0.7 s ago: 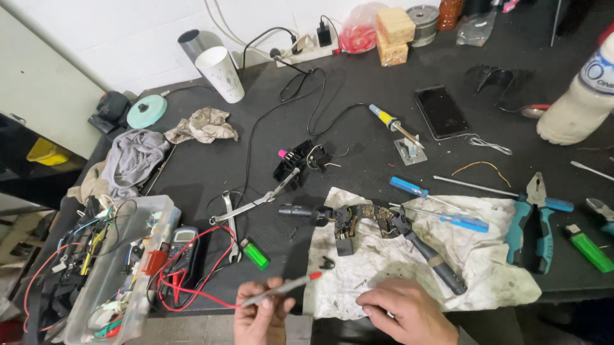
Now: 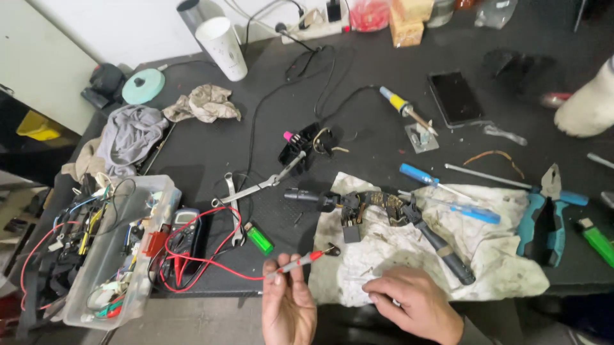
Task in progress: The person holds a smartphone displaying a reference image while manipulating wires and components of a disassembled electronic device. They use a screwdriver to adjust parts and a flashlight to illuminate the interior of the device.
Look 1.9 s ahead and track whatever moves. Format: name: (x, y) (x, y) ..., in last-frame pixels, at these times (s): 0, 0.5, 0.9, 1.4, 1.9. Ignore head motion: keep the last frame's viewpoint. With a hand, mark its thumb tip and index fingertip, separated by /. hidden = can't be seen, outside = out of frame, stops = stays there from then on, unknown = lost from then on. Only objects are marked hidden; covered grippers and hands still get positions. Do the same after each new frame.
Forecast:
grey and red test probe with red lead: (296, 265) (304, 257) (241, 207) (283, 165) (270, 249)
left hand: (277, 278)/(272, 266) (280, 270)/(279, 263) (227, 220)/(229, 207) (266, 200)/(268, 191) (250, 266)/(252, 255)

